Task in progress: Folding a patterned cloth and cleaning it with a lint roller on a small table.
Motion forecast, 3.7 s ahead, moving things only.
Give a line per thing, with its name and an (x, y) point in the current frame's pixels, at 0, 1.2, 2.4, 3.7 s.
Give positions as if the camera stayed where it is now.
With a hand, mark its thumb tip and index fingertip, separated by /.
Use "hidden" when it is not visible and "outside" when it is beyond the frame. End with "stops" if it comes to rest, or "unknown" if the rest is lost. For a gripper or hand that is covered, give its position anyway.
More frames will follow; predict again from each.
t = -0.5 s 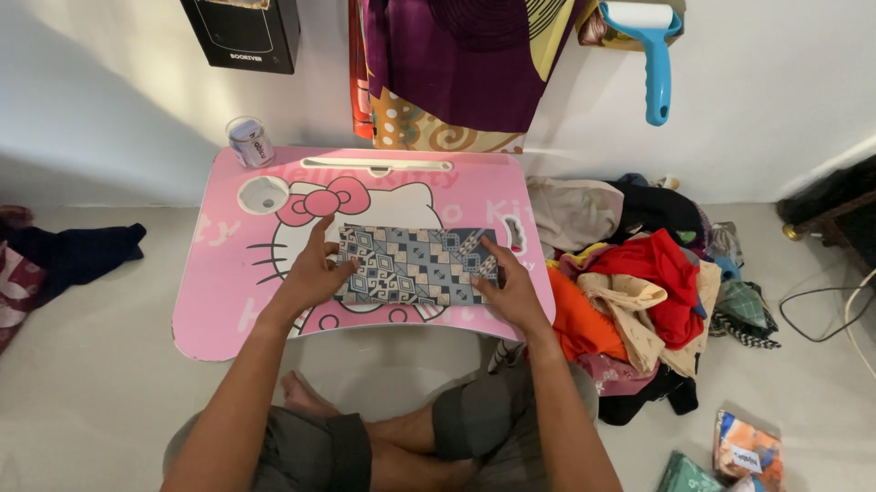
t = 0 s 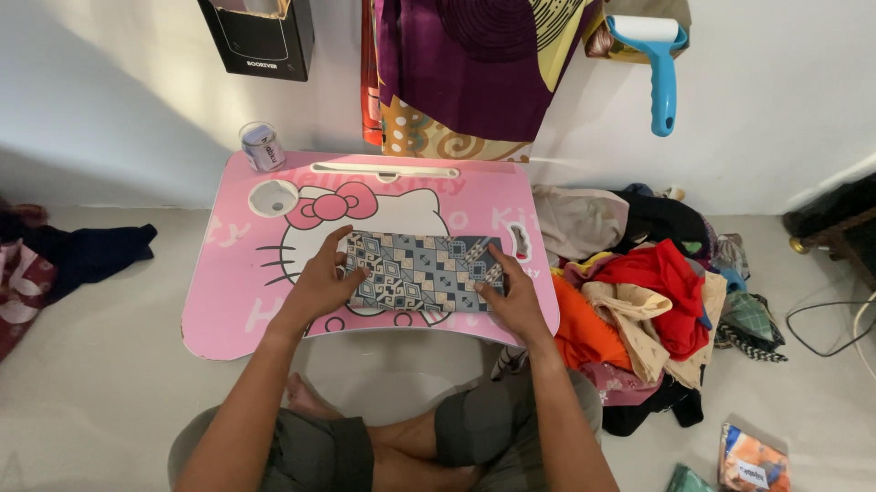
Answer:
blue and grey patterned cloth: (423, 272) (423, 275) (421, 273) (428, 238)
left hand: (363, 271)/(351, 231) (351, 271)/(339, 249) (405, 271)/(395, 237) (389, 284)/(381, 271)
right hand: (478, 290)/(489, 247) (494, 284)/(492, 261) (428, 280)/(446, 243) (406, 263)/(425, 225)

